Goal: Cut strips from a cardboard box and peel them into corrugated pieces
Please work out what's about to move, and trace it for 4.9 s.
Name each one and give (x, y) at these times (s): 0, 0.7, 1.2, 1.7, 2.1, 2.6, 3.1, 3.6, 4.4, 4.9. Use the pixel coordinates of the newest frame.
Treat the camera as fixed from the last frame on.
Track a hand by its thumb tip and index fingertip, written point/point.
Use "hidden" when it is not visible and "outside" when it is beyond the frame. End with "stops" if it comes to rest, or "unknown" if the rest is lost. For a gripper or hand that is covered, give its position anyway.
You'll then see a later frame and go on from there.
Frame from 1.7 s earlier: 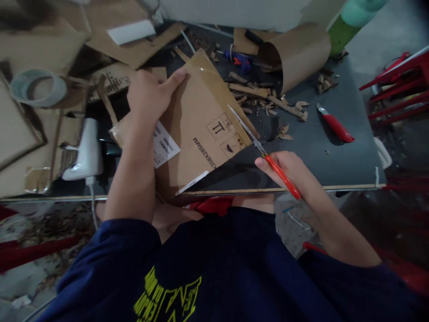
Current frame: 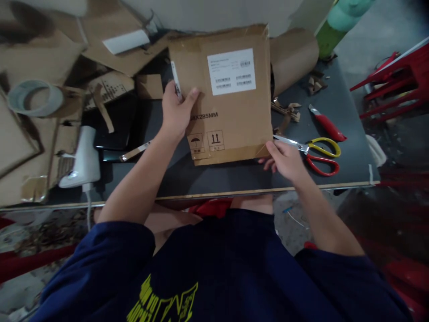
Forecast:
flattened cardboard box with white label: (223, 95) (221, 109) (225, 117) stops
red utility knife: (328, 125) (323, 115) (237, 159) (235, 160) (240, 160) (252, 159) (265, 158) (271, 150) (285, 132) (211, 153)
left hand: (204, 92)/(189, 87) (206, 100)/(188, 99) (214, 113)/(194, 102) (215, 112)/(198, 101) (215, 113)/(198, 101) (213, 113)/(198, 101) (214, 113)/(197, 101) (212, 114)/(196, 104) (214, 111)/(193, 99) (212, 113)/(197, 102)
right hand: (271, 137)/(267, 148) (311, 124)/(311, 114) (242, 160)/(236, 156) (246, 160)/(237, 158) (249, 160)/(242, 157) (255, 158)/(251, 156) (270, 157)/(262, 156) unknown

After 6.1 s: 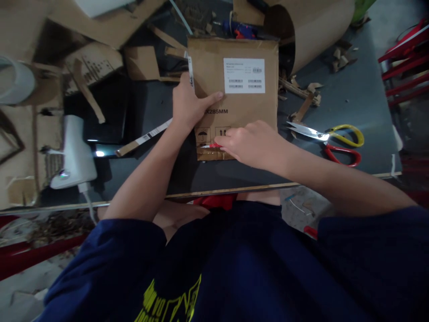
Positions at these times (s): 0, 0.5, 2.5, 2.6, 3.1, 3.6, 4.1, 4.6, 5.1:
flattened cardboard box with white label: (235, 98) (236, 99) (236, 98) (236, 98) (235, 97) (234, 98) (231, 96) (239, 81) (238, 97)
red utility knife: (219, 146) (220, 145) hidden (276, 139) (294, 138) (311, 136) (321, 148) (277, 145) (272, 142)
left hand: (221, 95)/(200, 84) (222, 95)/(204, 83) (222, 95)/(204, 83) (222, 95)/(204, 84) (222, 95)/(204, 83) (221, 96)/(203, 82) (220, 94)/(196, 79) (218, 87)/(194, 61) (226, 104)/(206, 89)

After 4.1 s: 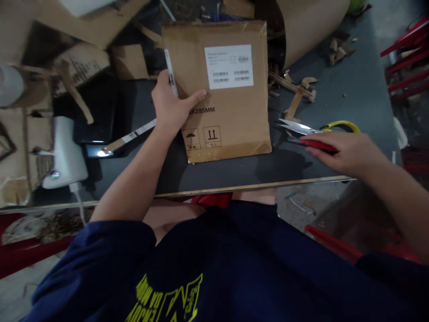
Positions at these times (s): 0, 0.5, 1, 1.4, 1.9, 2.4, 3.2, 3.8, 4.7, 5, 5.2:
flattened cardboard box with white label: (220, 92) (224, 77) (228, 93) (227, 94) (230, 82) (235, 83) (235, 90) (233, 89) (232, 87) (221, 47) (221, 42)
red utility knife: (315, 145) (269, 143) (264, 139) (240, 144) (238, 140) (236, 139) (257, 136) (281, 134) (317, 132) (312, 115) (269, 136)
left hand: (208, 91)/(183, 76) (200, 83)/(178, 56) (215, 102)/(196, 86) (216, 108)/(196, 93) (214, 98)/(199, 86) (216, 99)/(200, 95) (219, 98)/(202, 93) (218, 98)/(200, 93) (213, 94)/(198, 89) (178, 69)/(174, 76) (172, 67)/(164, 69)
right hand: (309, 147)/(301, 137) (264, 145)/(261, 136) (258, 145)/(253, 132) (244, 146)/(241, 140) (241, 142)/(248, 138) (249, 138)/(247, 140) (260, 141)/(265, 134) unknown

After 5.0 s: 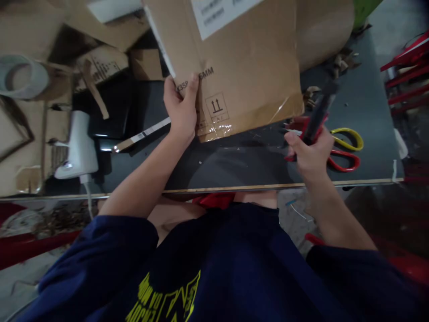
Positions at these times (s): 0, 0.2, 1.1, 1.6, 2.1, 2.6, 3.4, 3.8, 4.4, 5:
flattened cardboard box with white label: (235, 55) (236, 50) (239, 34) (239, 34) (223, 39) (245, 138) (226, 156) (221, 173) (226, 172) (226, 174)
red utility knife: (316, 121) (276, 138) (272, 124) (279, 118) (287, 106) (324, 66) (265, 118) (253, 149) (263, 123) (258, 126)
left hand: (193, 73)/(189, 79) (188, 71)/(181, 72) (196, 73)/(201, 78) (192, 77)/(209, 77) (199, 78)/(203, 79) (176, 69)/(204, 82) (200, 100)/(200, 102) (214, 113)/(204, 118) (225, 119)/(200, 124) (224, 120)/(201, 125)
right hand: (281, 133)/(291, 126) (264, 117)/(270, 119) (273, 100)/(274, 111) (291, 91)/(273, 107) (270, 103)/(268, 107) (284, 106)/(291, 98) (254, 132)/(258, 120) (246, 158)/(246, 151) (260, 124)/(258, 122) (267, 127)/(265, 130)

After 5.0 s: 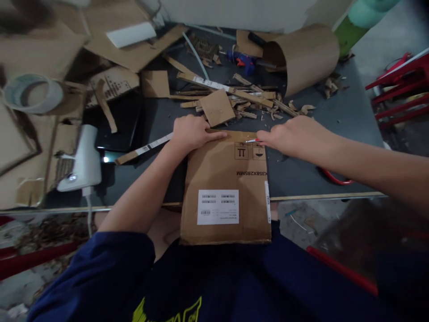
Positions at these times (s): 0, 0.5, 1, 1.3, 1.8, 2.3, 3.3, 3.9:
flattened cardboard box with white label: (227, 186) (226, 187) (225, 188) (233, 181) (227, 177) (232, 184) (218, 94) (217, 92)
red utility knife: (258, 141) (280, 146) (287, 148) (302, 143) (328, 132) (341, 141) stops
left hand: (226, 134)/(203, 138) (227, 136)/(204, 139) (226, 135)/(202, 139) (219, 123)/(200, 132) (203, 103)/(204, 123) (211, 102)/(213, 121) (163, 78)/(167, 88) (162, 73)/(168, 84)
right hand: (266, 142)/(265, 144) (281, 148)/(284, 148) (285, 152)/(288, 151) (295, 143)/(294, 144) (323, 140)/(328, 131) (230, 124)/(241, 134) unknown

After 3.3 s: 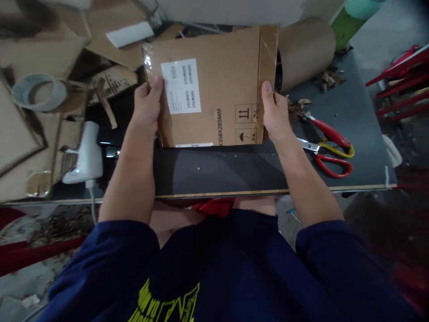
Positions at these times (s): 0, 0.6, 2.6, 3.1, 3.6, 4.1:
flattened cardboard box with white label: (213, 89) (211, 87) (203, 60) (197, 58) (203, 64) (205, 67)
scissors with red and yellow handles: (320, 151) (320, 151) hidden (290, 161) (274, 139) (274, 137)
left hand: (159, 74)/(164, 85) (158, 70)/(165, 81) (137, 67)/(152, 74) (130, 66)/(148, 75) (139, 68)/(153, 77) (144, 71)/(157, 79)

